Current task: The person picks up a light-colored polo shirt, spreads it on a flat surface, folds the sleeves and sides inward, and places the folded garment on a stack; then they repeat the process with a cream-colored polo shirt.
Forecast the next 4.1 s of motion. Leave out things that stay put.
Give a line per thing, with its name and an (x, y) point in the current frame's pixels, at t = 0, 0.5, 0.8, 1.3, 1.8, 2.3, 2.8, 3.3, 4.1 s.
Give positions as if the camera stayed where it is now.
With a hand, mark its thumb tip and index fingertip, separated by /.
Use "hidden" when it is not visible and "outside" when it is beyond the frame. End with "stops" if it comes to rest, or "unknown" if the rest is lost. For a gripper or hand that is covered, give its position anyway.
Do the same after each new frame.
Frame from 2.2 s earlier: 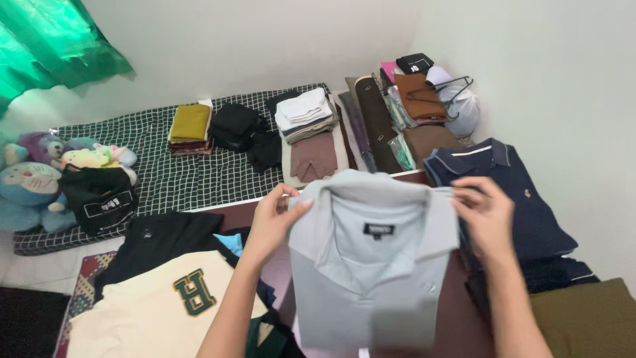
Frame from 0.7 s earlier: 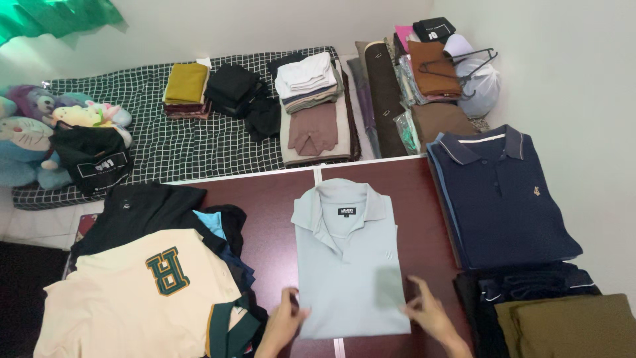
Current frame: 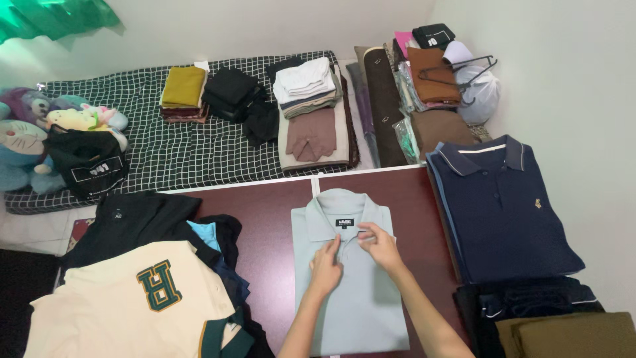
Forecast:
left hand: (341, 263)/(341, 233) (348, 253)/(340, 237) (328, 210)/(324, 202) (323, 201)/(324, 200) (323, 205)/(322, 197) (352, 243)/(334, 220) (347, 243)/(347, 223) (305, 211)/(304, 209) (314, 228)/(305, 226)
right hand: (360, 243)/(359, 225) (352, 246)/(348, 234) (367, 212)/(364, 201) (361, 202)/(362, 199) (364, 210)/(358, 199) (352, 234)/(352, 225) (358, 243)/(363, 218) (314, 342)/(294, 334) (306, 347)/(299, 342)

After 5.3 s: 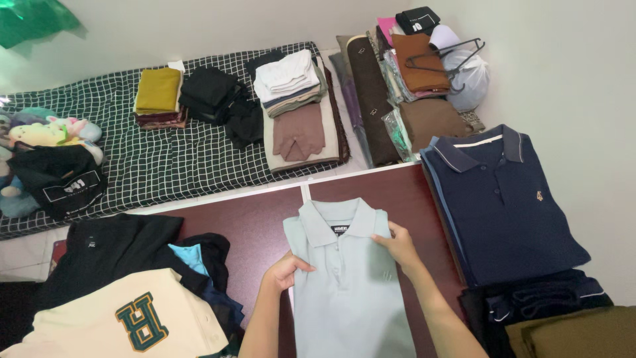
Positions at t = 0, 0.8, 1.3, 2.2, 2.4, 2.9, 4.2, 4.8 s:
light blue-gray polo shirt: (347, 285) (346, 282) (347, 284) (350, 282) (351, 282) (351, 282) (344, 288) (373, 297)
left hand: (313, 267)/(318, 246) (306, 260)/(285, 220) (320, 246)/(332, 227) (342, 252)/(338, 235) (341, 261)/(345, 236) (351, 265)/(345, 239) (313, 312)/(295, 263) (341, 307)/(324, 256)
right hand: (372, 237)/(376, 225) (380, 233)/(380, 213) (347, 239)/(338, 222) (349, 239)/(344, 231) (360, 239)/(356, 229) (359, 231)/(362, 204) (377, 282)/(384, 242) (407, 277)/(398, 246)

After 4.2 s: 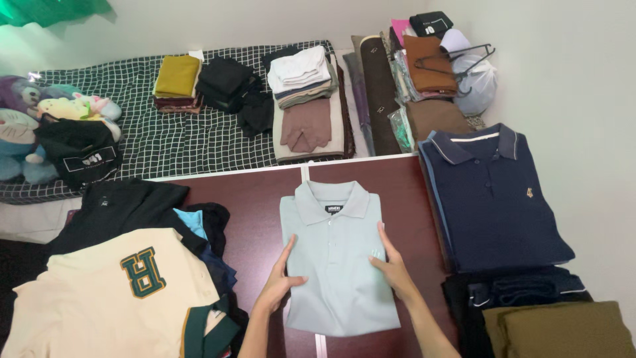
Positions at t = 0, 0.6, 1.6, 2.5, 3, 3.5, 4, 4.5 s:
light blue-gray polo shirt: (337, 263) (364, 272) (515, 189) (483, 197) (493, 198) (486, 196) stops
left hand: (306, 282)/(293, 236) (333, 276)/(321, 230) (464, 207)/(444, 158) (453, 238)/(417, 207) (451, 182)/(433, 151) (441, 179)/(416, 153) (450, 216)/(424, 194) (445, 182)/(437, 154)
right hand: (369, 259)/(379, 223) (398, 257)/(392, 228) (558, 174)/(542, 146) (524, 217)/(525, 193) (513, 169)/(511, 145) (510, 174)/(512, 151) (521, 208)/(534, 181) (503, 171)/(500, 150)

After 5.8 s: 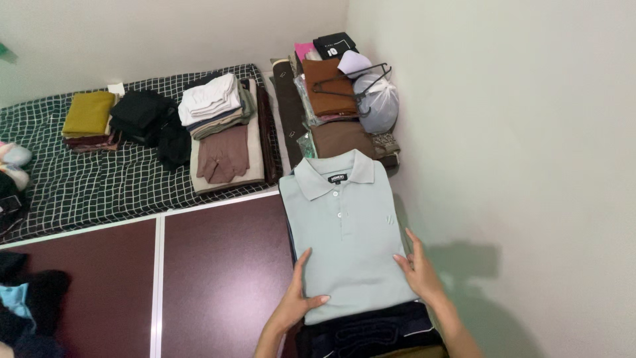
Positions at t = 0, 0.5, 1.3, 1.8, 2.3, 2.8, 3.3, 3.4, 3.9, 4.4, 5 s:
light blue-gray polo shirt: (347, 239) (370, 229) stops
left hand: (331, 301)/(311, 246) (335, 256)/(324, 231) (364, 244)/(349, 219) (320, 231)/(304, 206) (141, 260)/(114, 235) (30, 332)/(14, 305) outside/(8, 321) outside outside outside (99, 324)/(102, 313)
right hand: (395, 256)/(410, 229) (386, 233)/(393, 209) (346, 212)/(344, 190) (333, 212)/(335, 188) (195, 256)/(201, 224) (77, 337)/(90, 312) (22, 332)/(42, 325) outside/(5, 319) outside outside (85, 355)/(92, 306)

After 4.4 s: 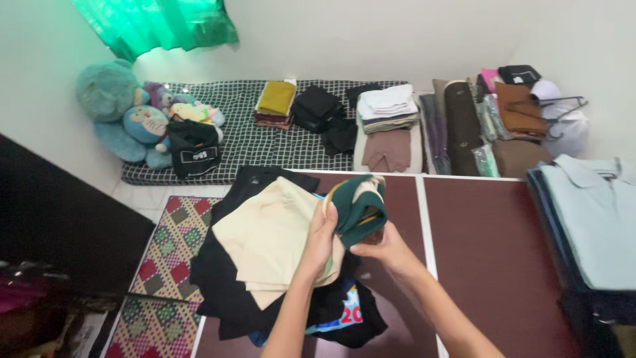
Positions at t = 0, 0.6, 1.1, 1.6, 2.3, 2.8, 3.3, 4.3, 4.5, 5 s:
cream polo shirt with green letter and collar: (288, 234) (342, 256) (340, 259) (431, 242) (406, 210) (369, 229) (370, 224) (402, 224) (405, 204) (415, 183)
left hand: (333, 204)/(342, 191) (444, 231)/(442, 224) (460, 268)/(454, 252) (376, 190)/(375, 187) (376, 187)/(383, 186) (349, 183)/(343, 174) (330, 168)/(309, 142) (312, 236)/(307, 209) (322, 172)/(329, 165) (292, 216)/(310, 193)
right hand: (352, 251)/(350, 219) (435, 251)/(443, 215) (459, 254)/(456, 251) (564, 217)/(566, 212) (437, 226)/(435, 215) (396, 322)/(405, 295) (466, 274)/(470, 264) (529, 261)/(524, 253) (556, 197)/(551, 194) (635, 234)/(620, 220)

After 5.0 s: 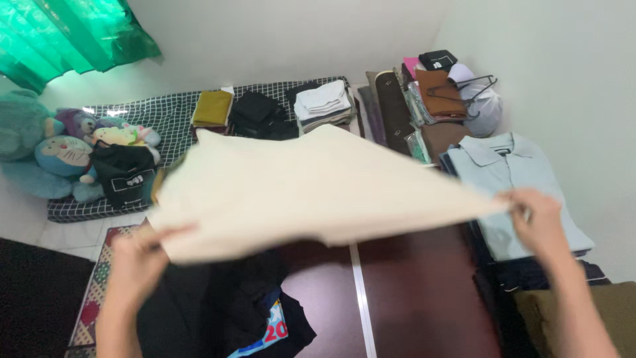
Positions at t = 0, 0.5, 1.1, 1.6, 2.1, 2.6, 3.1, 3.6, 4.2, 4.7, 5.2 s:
cream polo shirt with green letter and collar: (313, 189) (317, 242) (314, 226) (313, 231) (320, 239) stops
left hand: (176, 246)/(190, 220) (229, 272)/(234, 275) (217, 255)/(215, 260) (183, 305)/(186, 303) (200, 297)/(197, 298) (210, 294)/(199, 289) (243, 243)/(234, 228) (248, 216)/(244, 205) (256, 216)/(254, 205) (237, 255)/(237, 247) (260, 260)/(263, 246)
right hand: (514, 207)/(500, 195) (462, 235)/(451, 231) (415, 229)/(427, 225) (447, 249)/(440, 248) (447, 276)/(438, 260) (438, 275)/(436, 266) (346, 252)/(347, 238) (305, 243)/(327, 217) (314, 237)/(313, 232) (326, 257)/(321, 254) (311, 259)/(307, 245)

